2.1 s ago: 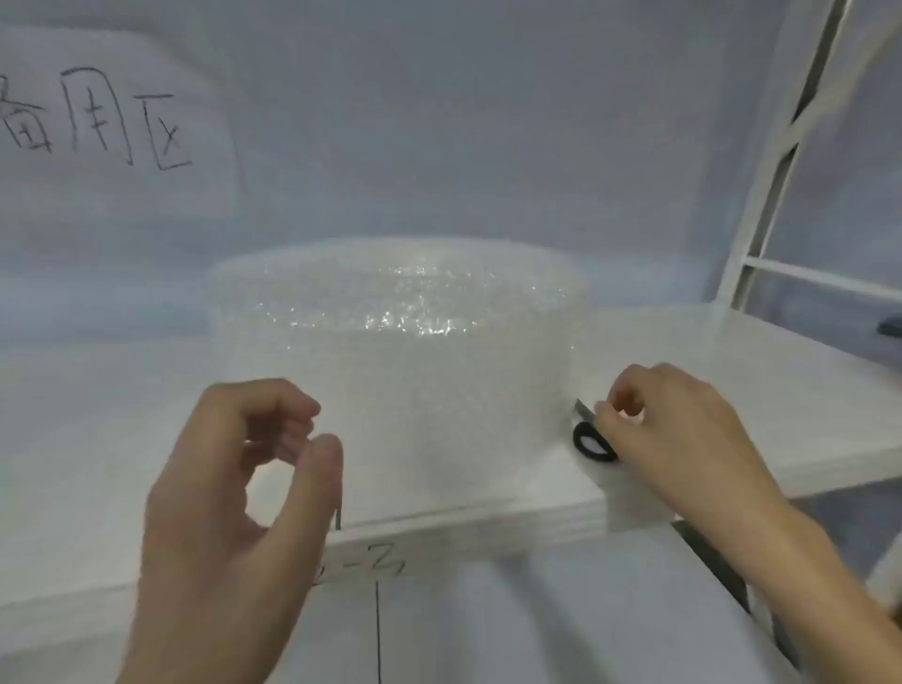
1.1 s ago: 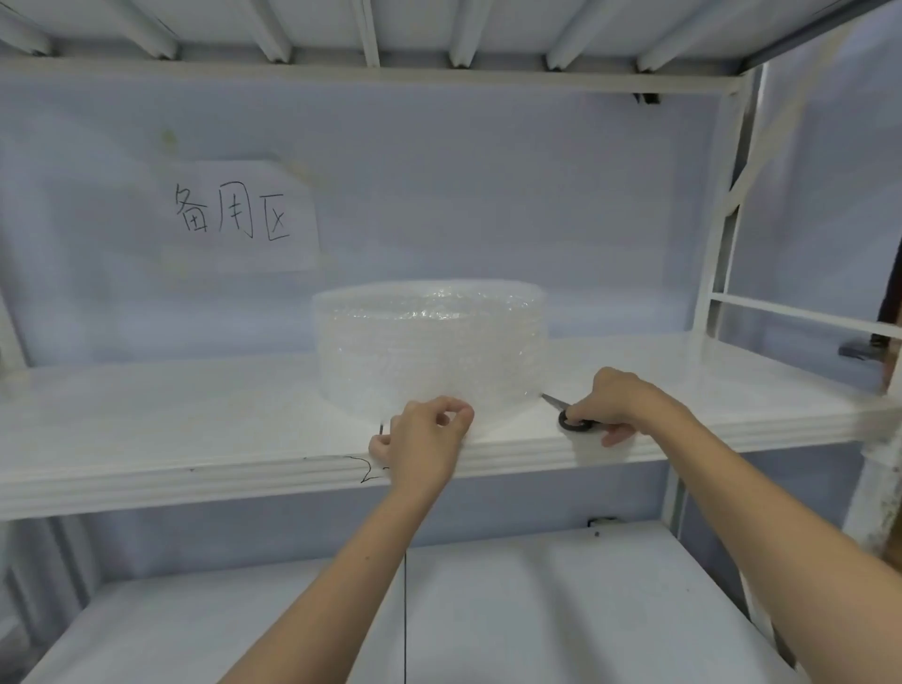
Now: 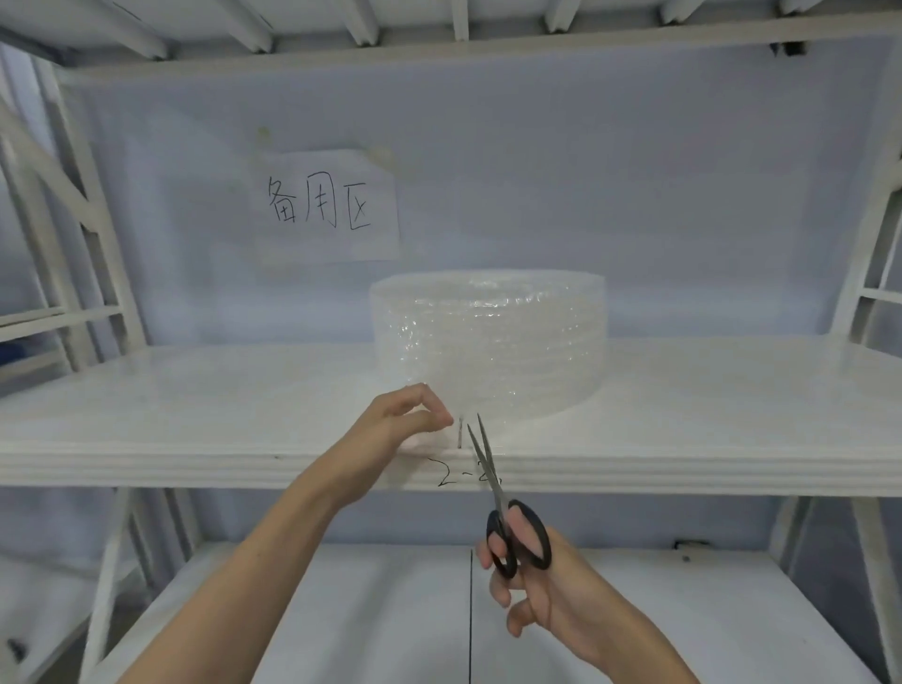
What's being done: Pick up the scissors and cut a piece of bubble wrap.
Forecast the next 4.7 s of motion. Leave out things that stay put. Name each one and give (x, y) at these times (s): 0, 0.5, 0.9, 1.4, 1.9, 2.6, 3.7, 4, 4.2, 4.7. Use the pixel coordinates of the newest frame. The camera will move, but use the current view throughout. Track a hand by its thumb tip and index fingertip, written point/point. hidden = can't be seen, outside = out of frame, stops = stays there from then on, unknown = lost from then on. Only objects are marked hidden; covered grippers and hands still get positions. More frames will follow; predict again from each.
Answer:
black-handled scissors: (500, 501) (491, 508) (473, 477) (474, 481) (463, 464) (463, 456) (458, 430) (461, 419) stops
left hand: (448, 423)/(441, 428) (439, 410)/(444, 414) (447, 401)/(439, 414) (442, 417)/(445, 426) (434, 428)/(439, 435) (439, 419)/(443, 429) (443, 409)/(445, 421) (446, 415)/(448, 426) (446, 415)/(447, 428) (437, 365)/(440, 375)
right hand: (497, 510)/(496, 556) (491, 519)/(488, 570) (468, 481)/(471, 528) (473, 489)/(470, 535) (454, 477)/(464, 515) (450, 476)/(466, 509) (448, 435)/(462, 486) (452, 421)/(461, 472) (454, 423)/(467, 469) (445, 423)/(464, 470)

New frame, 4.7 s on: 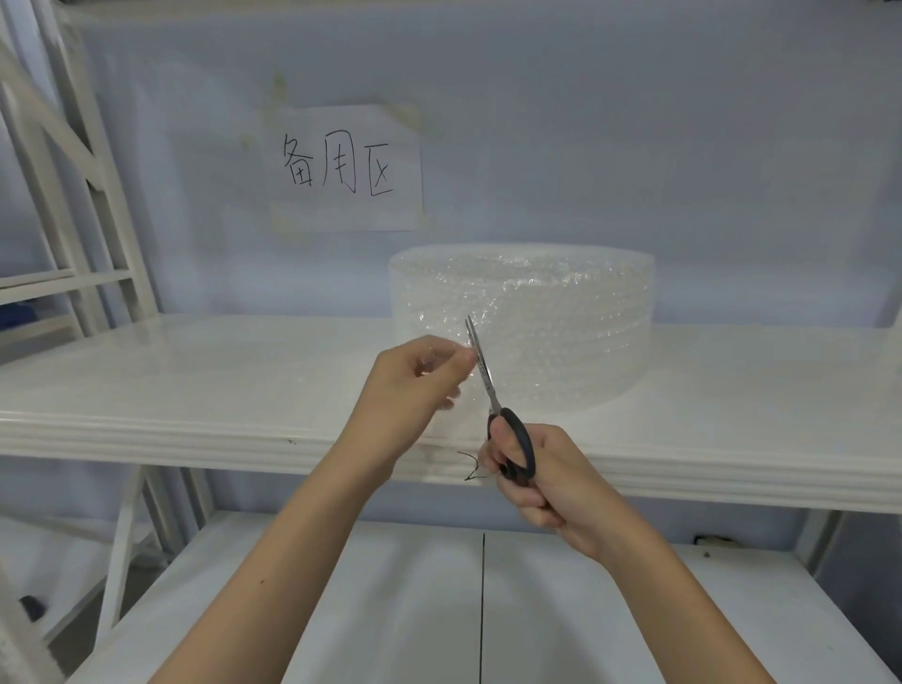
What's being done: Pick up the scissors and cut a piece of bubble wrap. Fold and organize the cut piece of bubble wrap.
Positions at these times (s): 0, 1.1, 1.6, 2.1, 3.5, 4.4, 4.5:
black-handled scissors: (496, 408) (499, 387) (497, 383) (496, 375) (689, 364) (669, 366) (672, 371)
small piece of bubble wrap: hidden hidden hidden hidden (466, 425) (423, 429) (423, 430)
left hand: (472, 349)/(474, 361) (480, 375)/(483, 388) (478, 380)/(481, 393) (475, 379)/(480, 394) (480, 373)/(480, 390) (442, 379)/(444, 393) (443, 379)/(444, 394)
right hand: (483, 417)/(501, 469) (489, 392)/(501, 450) (488, 387)/(498, 443) (482, 379)/(499, 433) (667, 369)/(688, 422) (673, 404)/(686, 415) (679, 435)/(682, 428)

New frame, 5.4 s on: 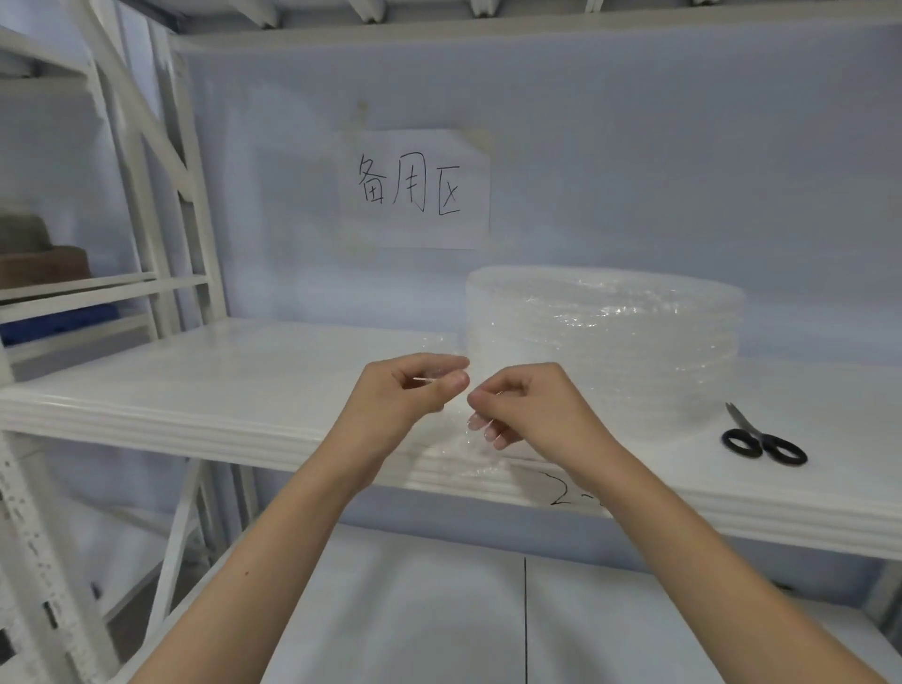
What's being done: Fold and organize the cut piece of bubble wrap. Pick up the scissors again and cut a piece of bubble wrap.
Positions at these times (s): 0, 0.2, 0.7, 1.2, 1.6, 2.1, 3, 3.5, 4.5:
black-handled scissors: (758, 439) (758, 439) (758, 439) (758, 439) (758, 439) (758, 439) (750, 437) (745, 436) (781, 466)
small piece of bubble wrap: (458, 423) (436, 407) (422, 399) (424, 398) (406, 408) (369, 404) stops
left hand: (463, 373)/(470, 362) (425, 376)/(431, 363) (407, 398)/(419, 382) (395, 395)/(417, 387) (385, 403)/(396, 389) (344, 398)/(344, 404) (523, 394)/(522, 399) (577, 408)/(571, 406) (582, 424)/(591, 435)
right hand: (475, 398)/(469, 405) (447, 385)/(444, 396) (438, 378)/(430, 380) (444, 382)/(436, 378) (423, 387)/(423, 384) (395, 388)/(392, 391) (722, 367)/(744, 409) (748, 433)/(807, 459) (808, 490)/(808, 518)

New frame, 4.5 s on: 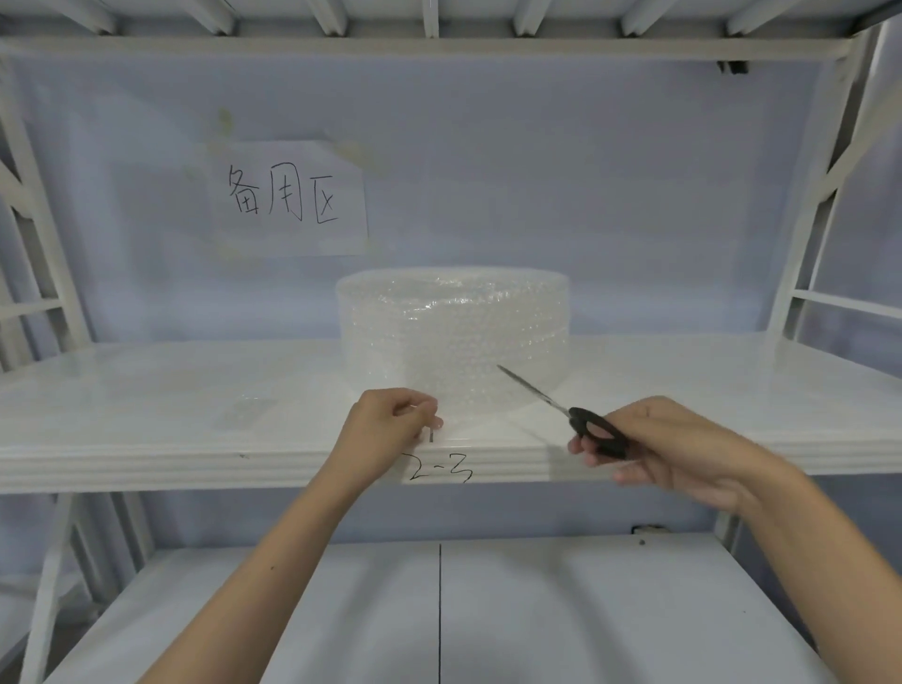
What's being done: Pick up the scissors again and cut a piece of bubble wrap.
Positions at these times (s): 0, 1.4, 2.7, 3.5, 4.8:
black-handled scissors: (575, 416) (490, 459) (475, 452) (474, 434) (464, 406)
left hand: (431, 404)/(440, 412) (444, 398)/(447, 406) (447, 422)/(446, 429) (449, 409)/(452, 420) (441, 378)/(446, 391)
right hand: (584, 430)/(581, 452) (495, 462)/(484, 510) (463, 458)/(483, 497) (460, 441)/(479, 484) (452, 410)/(470, 454)

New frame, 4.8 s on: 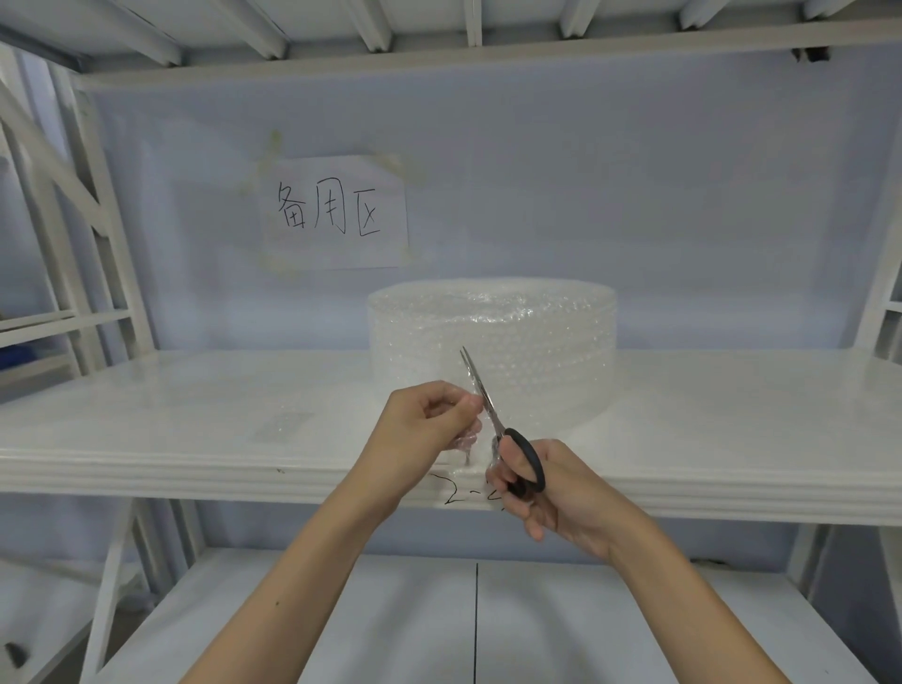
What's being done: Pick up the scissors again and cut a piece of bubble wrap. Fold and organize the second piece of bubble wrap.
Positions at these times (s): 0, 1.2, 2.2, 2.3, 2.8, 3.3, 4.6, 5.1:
black-handled scissors: (502, 433) (484, 423) (487, 383) (495, 362) (644, 361) (631, 421) stops
small piece of bubble wrap: hidden hidden (450, 465) (454, 479) (461, 465) (459, 461) (393, 435) (389, 428)
left hand: (478, 400)/(483, 414) (462, 389)/(467, 402) (462, 425)/(466, 438) (466, 437)/(468, 450) (450, 422)/(457, 434) (443, 416)/(450, 426) (362, 445)/(378, 417) (354, 422)/(366, 399)
right hand: (489, 437)/(508, 485) (471, 420)/(475, 469) (468, 387)/(490, 433) (481, 364)/(493, 413) (609, 371)/(614, 411) (655, 406)/(671, 417) (386, 416)/(372, 413) (389, 423)/(379, 422)

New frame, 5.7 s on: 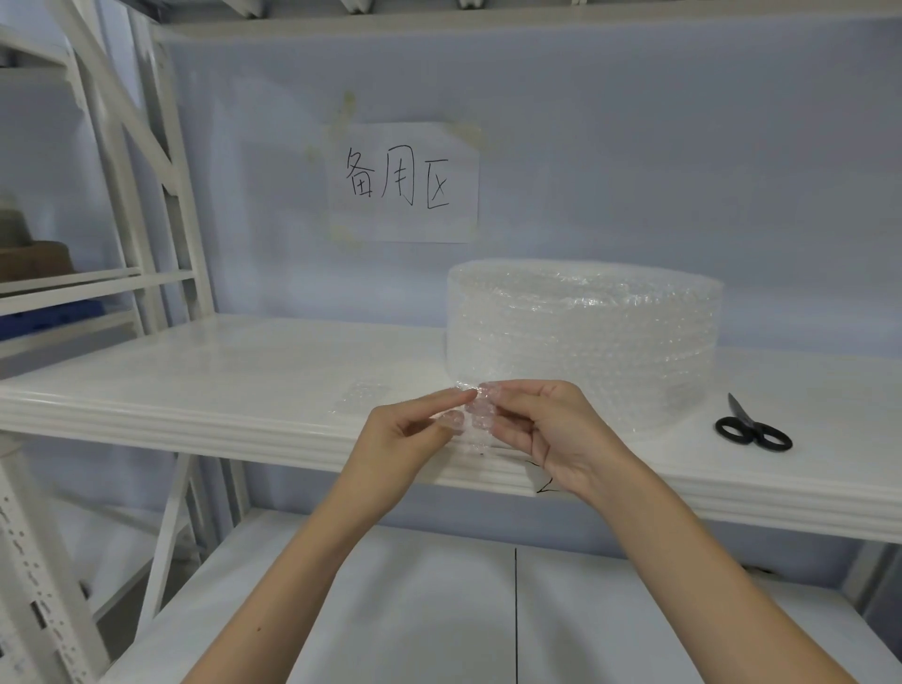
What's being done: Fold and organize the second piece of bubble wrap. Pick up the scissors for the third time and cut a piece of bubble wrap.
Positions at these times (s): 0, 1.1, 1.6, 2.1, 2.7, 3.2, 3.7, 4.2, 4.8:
black-handled scissors: (750, 427) (750, 427) (750, 427) (750, 427) (767, 429) (809, 441) (828, 429) (719, 492) (673, 514)
roll of bubble wrap: (584, 346) (584, 346) (584, 346) (584, 346) (584, 346) (583, 349) (594, 344) (613, 346) (630, 343)
small piece of bubble wrap: (472, 412) (437, 413) (394, 399) stops
left hand: (455, 423)/(478, 392) (420, 415)/(427, 394) (344, 399)/(357, 385) (452, 403)/(470, 399) (584, 400)/(566, 395) (583, 400)/(590, 395) (595, 393)/(602, 395) (599, 412)/(602, 419) (593, 410)/(580, 391)
right hand: (488, 397)/(475, 392) (442, 396)/(443, 386) (423, 359)/(431, 358) (609, 387)/(642, 438) (769, 435)/(797, 447) (811, 447)/(867, 453) (795, 444)/(784, 459) (695, 526)/(686, 538) (660, 522)/(675, 570)

